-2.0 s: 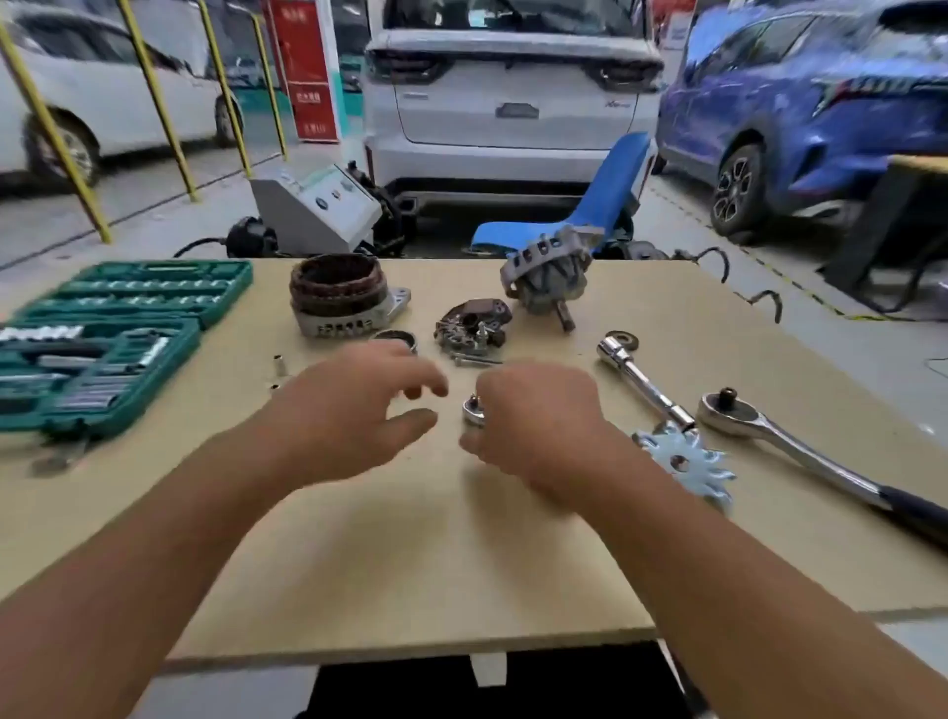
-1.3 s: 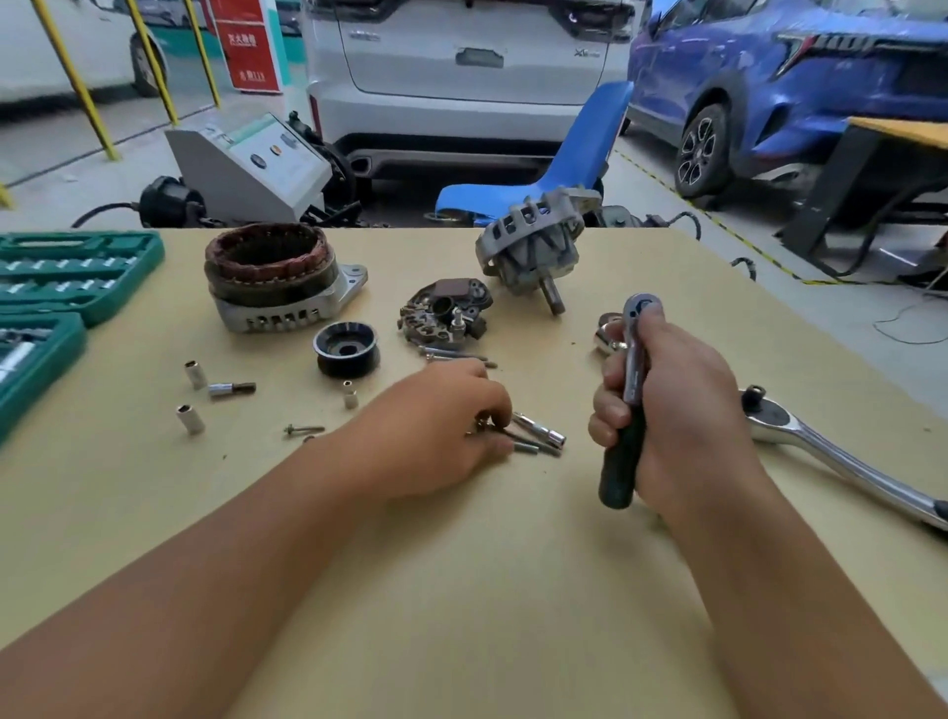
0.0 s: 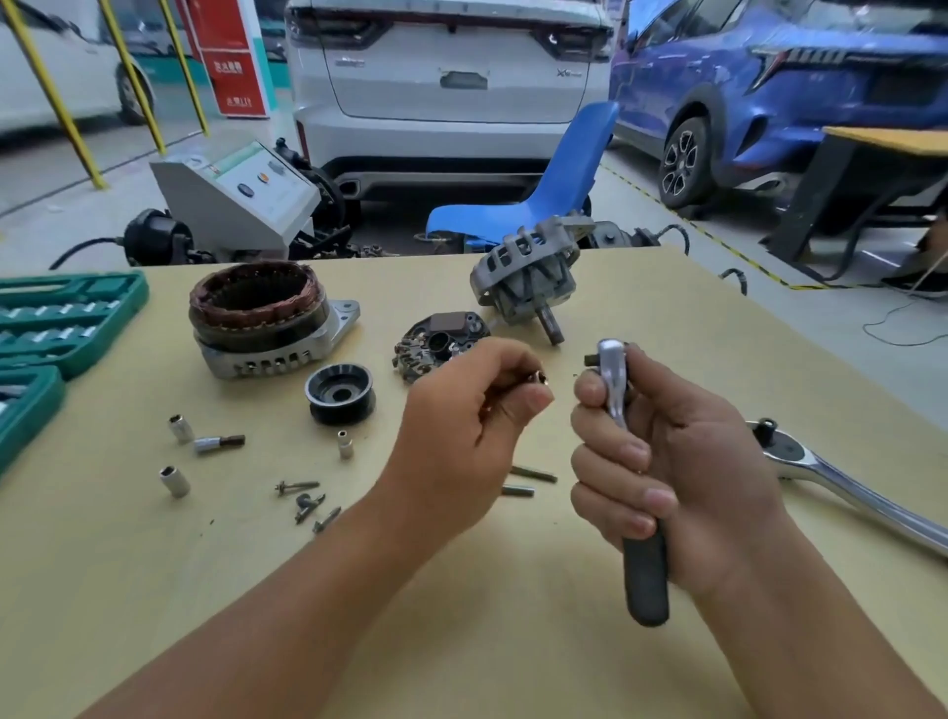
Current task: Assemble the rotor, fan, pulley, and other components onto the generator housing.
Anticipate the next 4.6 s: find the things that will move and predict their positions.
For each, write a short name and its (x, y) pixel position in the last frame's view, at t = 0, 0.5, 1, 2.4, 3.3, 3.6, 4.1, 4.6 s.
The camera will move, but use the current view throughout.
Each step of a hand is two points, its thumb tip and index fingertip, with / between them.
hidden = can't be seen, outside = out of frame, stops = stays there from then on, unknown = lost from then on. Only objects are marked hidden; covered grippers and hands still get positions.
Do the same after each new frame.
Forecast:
small ratchet wrench with dark handle: (634, 482) (601, 526) (578, 489) (539, 461) (511, 476) (508, 491) (513, 513) (547, 501)
short chrome extension bar: (536, 379) (512, 423) hidden (473, 358) (451, 375) (443, 393) (446, 403) (449, 419)
small chrome socket: (175, 482) (175, 482) (175, 482) hidden (220, 404) (362, 399) (398, 401) (410, 428)
left hand: (538, 380)/(534, 379) (504, 418)/(508, 429) (468, 384)/(468, 378) (366, 444)/(358, 420) (213, 408)/(222, 398) (353, 391)/(374, 381) (391, 414)/(402, 404) (403, 419)/(424, 418)
right hand: (614, 347)/(592, 393) (545, 410)/(556, 496) (529, 371)/(486, 462) (513, 336)/(517, 381) (501, 338)/(511, 446) (491, 385)/(484, 413) (474, 395)/(492, 431) (470, 399)/(496, 427)

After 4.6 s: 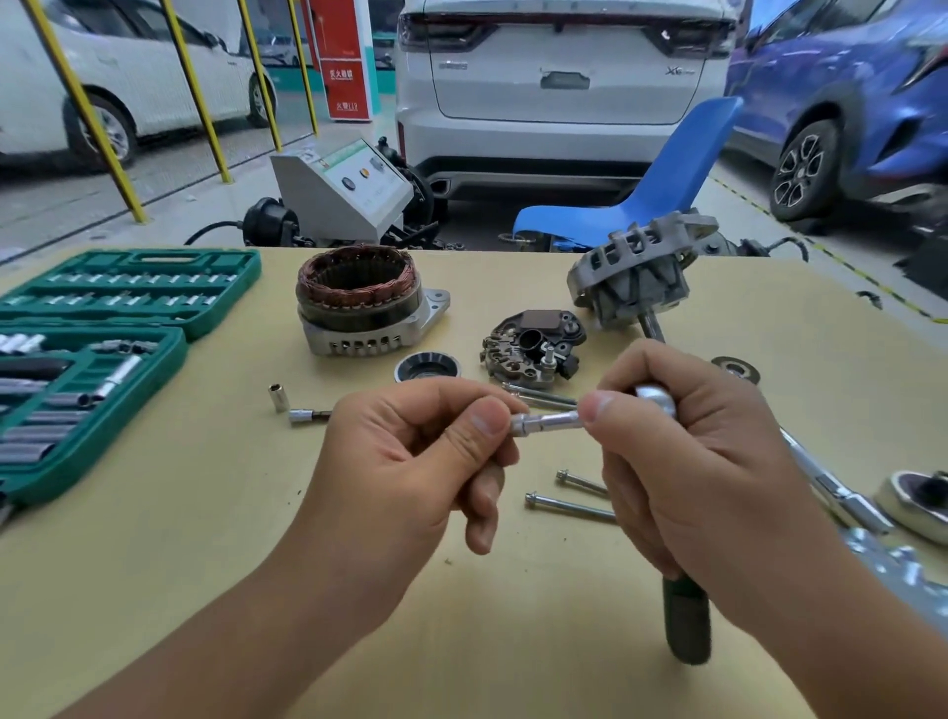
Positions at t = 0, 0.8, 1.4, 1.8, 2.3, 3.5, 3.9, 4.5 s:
small ratchet wrench with dark handle: (675, 534) (645, 454) (661, 519) (664, 516) (566, 520) hidden hidden (220, 490)
short chrome extension bar: (560, 421) (549, 435) (555, 409) (559, 417) (493, 399) hidden hidden (209, 424)
small chrome socket: (515, 426) (501, 443) (497, 413) (514, 422) (475, 401) hidden hidden (169, 429)
housing with copper stator winding: (363, 299) (363, 299) (363, 299) (363, 299) (363, 299) (379, 295) (376, 306) (515, 393)
left hand: (512, 414)/(531, 416) (505, 429)/(520, 455) (492, 401)/(507, 395) (506, 438)/(494, 431) (467, 385)/(475, 421) (404, 310)/(364, 257) (411, 339)/(355, 324) (585, 531)/(498, 472)
right hand: (588, 401)/(614, 438) (573, 421)/(613, 449) (595, 399)/(615, 437) (598, 407)/(622, 444) (503, 377)/(501, 426) (363, 488)/(392, 390) (394, 473)/(429, 459) (743, 489)/(735, 417)

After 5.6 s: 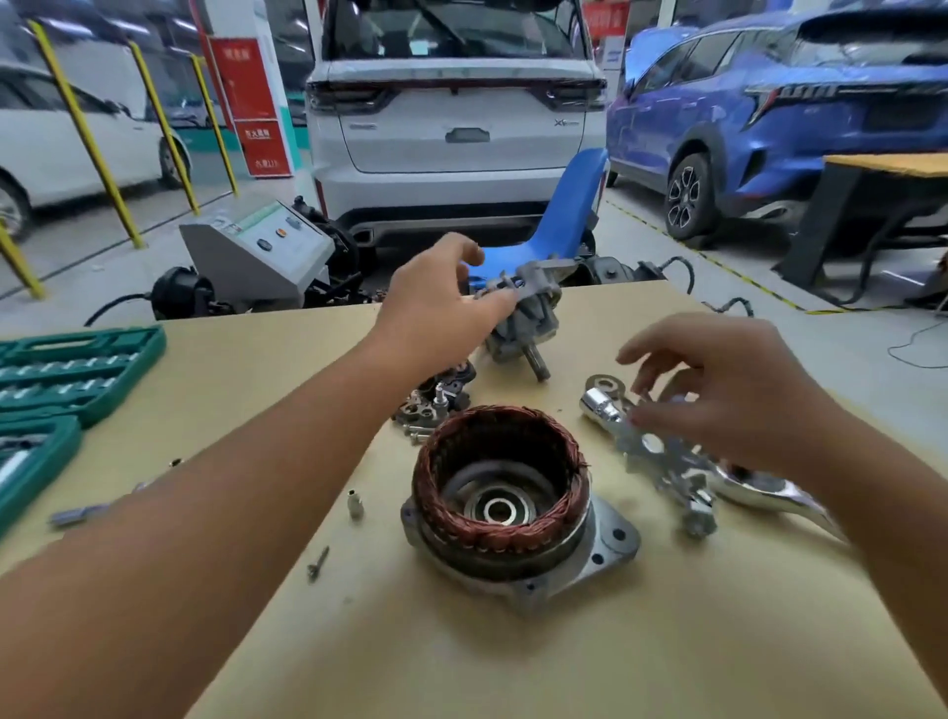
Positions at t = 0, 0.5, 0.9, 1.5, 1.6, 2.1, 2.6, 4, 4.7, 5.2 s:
rotor with shaft in silver housing: (518, 311) (519, 314) (510, 297) (333, 335) (327, 334) (361, 366) (337, 358) (359, 368) stops
silver bladed fan disc: (659, 452) (648, 368) (651, 328) (687, 296) (648, 273) (422, 313) (341, 339) (385, 351) stops
brown metal washer: (604, 387) (604, 387) (604, 387) (604, 387) (604, 387) (604, 387) (604, 387) (604, 387) (556, 326) (464, 302)
left hand: (516, 290)/(493, 262) (553, 296)/(519, 289) (537, 256)/(496, 267) (267, 287)/(308, 288) (260, 286)/(300, 286) (290, 317)/(328, 334) (278, 314)/(336, 319) (286, 322)/(347, 315) (285, 323)/(344, 322) (286, 326)/(343, 330)
right hand: (633, 417)/(623, 366) (658, 351)/(664, 340) (677, 320)/(665, 326) (689, 291)/(690, 272) (642, 277)/(683, 232) (429, 336)/(435, 316) (344, 395)/(370, 363) (664, 339)/(659, 350) (553, 298)/(563, 324) (489, 262)/(503, 318)

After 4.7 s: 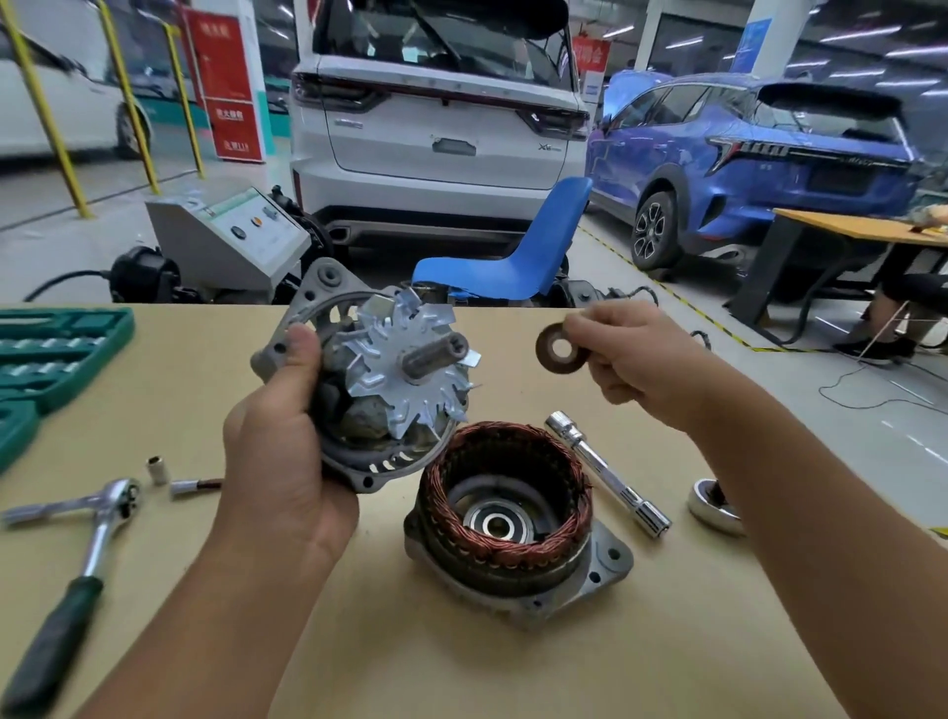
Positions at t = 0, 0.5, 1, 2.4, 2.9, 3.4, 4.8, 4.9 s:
rotor with shaft in silver housing: (370, 378) (357, 380) (361, 381) (358, 392) (356, 392) (352, 394) (396, 382) (398, 383)
silver bladed fan disc: (410, 362) (417, 364) (413, 362) (409, 365) (410, 371) (396, 369) (454, 406) (455, 406)
brown metal washer: (561, 348) (501, 322) (473, 340) hidden outside (426, 350) (467, 410) (465, 410)
left hand: (310, 326)/(359, 328) (312, 330)/(360, 336) (311, 328)/(357, 333) (315, 351)/(347, 362) (313, 349)/(349, 360) (309, 349)/(345, 358) (378, 344)/(372, 350) (375, 348)/(367, 356)
right hand: (561, 322)/(568, 348) (528, 286)/(536, 341) (478, 306)/(473, 356) unknown

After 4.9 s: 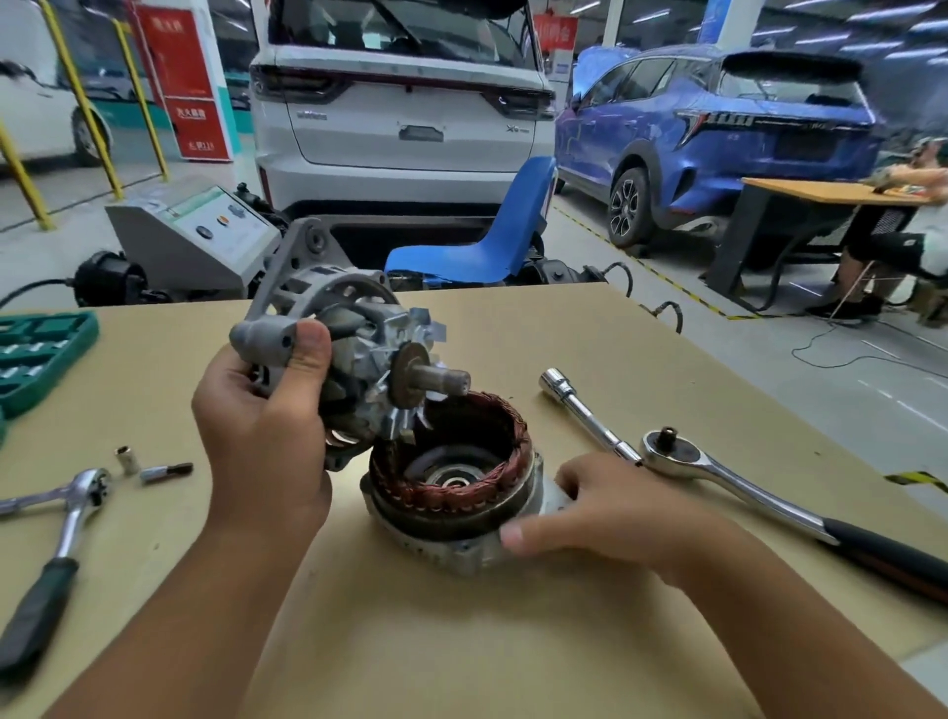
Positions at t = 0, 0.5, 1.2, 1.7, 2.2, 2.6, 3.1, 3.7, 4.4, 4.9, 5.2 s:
housing with copper stator winding: (456, 479) (544, 513) (665, 501) (614, 516) (578, 499) (567, 494) (411, 351) (381, 394) (406, 387) (386, 411) (393, 410)
rotor with shaft in silver housing: (338, 350) (396, 383) (445, 440) (420, 469) (420, 469) (420, 469) (420, 469) (420, 469) (420, 469) (420, 469) (349, 457)
silver bladed fan disc: (400, 372) (448, 392) (458, 448) (412, 417) (412, 417) (412, 417) hidden hidden hidden hidden hidden
brown metal washer: (410, 375) (454, 392) (461, 447) (414, 417) (414, 417) (414, 417) hidden hidden hidden hidden hidden
left hand: (313, 319)/(316, 331) (369, 337)/(392, 353) (415, 366)/(413, 407) (562, 600)/(535, 576) (586, 578)/(534, 542) (517, 484)/(481, 534) (299, 291)/(336, 349) (313, 300)/(342, 346) (377, 272)/(361, 321) (371, 317)/(368, 344) (370, 351)/(391, 332)
right hand: (500, 550)/(558, 527) (659, 543)/(701, 563) (805, 537)/(841, 546) (637, 612)/(623, 572) (606, 578)/(609, 462) (597, 523)/(588, 494) (450, 292)/(535, 364) (453, 333)/(516, 404) (498, 309)/(467, 343) (477, 357)/(494, 394) (532, 366)/(520, 427)

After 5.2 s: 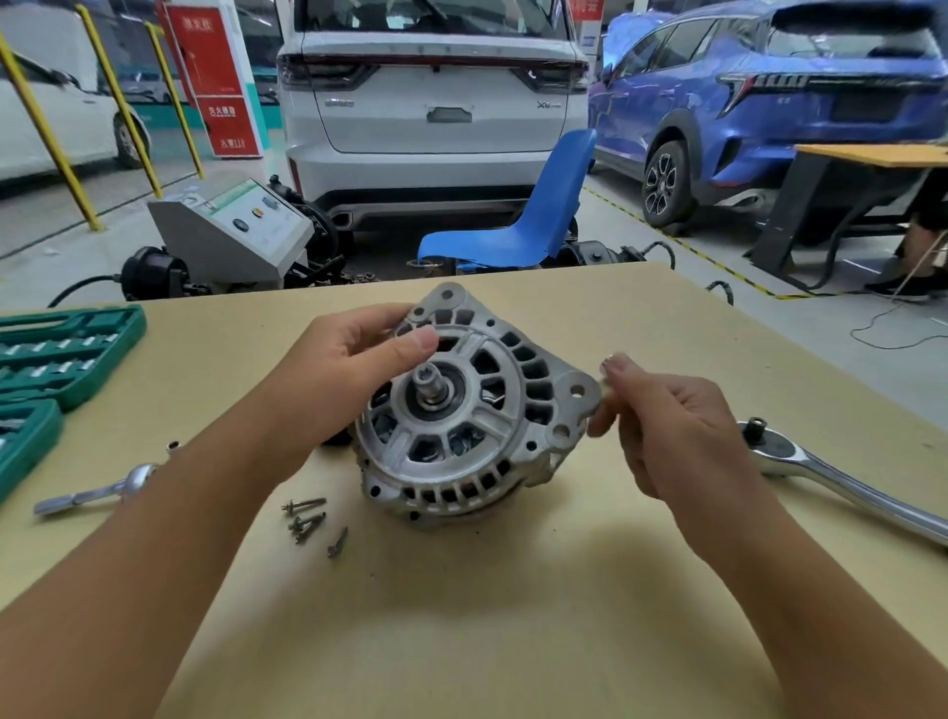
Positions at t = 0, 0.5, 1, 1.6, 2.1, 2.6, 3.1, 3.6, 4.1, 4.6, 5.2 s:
housing with copper stator winding: (459, 403) (462, 404) (528, 412) (517, 400) (572, 348) (599, 337) (644, 350) (630, 326) (616, 308) (629, 326) (622, 327)
rotor with shaft in silver housing: (444, 467) (467, 483) (559, 469) (593, 452) (618, 358) (632, 347) (613, 344) (630, 315) (588, 306) (584, 339) (583, 336)
black grooved pulley: (337, 416) (337, 416) (337, 416) (337, 416) (337, 416) (337, 416) (337, 416) (337, 416) (337, 416) (349, 407) (515, 361)
long steel bolt: hidden hidden hidden hidden hidden (532, 444) (532, 444) (532, 444) (493, 464) (387, 494) hidden
left hand: (430, 338)/(448, 317) (408, 335)/(424, 329) (504, 350)/(498, 339) (503, 370)/(477, 387) (564, 258)/(526, 311) (554, 285)/(525, 328) (551, 368)/(525, 316) (533, 433)/(504, 408) (510, 467)/(489, 448) (379, 422)/(353, 387) (545, 384)/(501, 343)
right hand: (614, 352)/(596, 421) (575, 372)/(614, 461) (562, 292)/(564, 368) (584, 309)/(580, 360) (613, 303)/(629, 359) (629, 284)/(638, 347) (641, 314)/(649, 332) (596, 286)/(612, 280) (544, 377)/(567, 293) (648, 274)/(637, 296) (644, 280)/(674, 341)

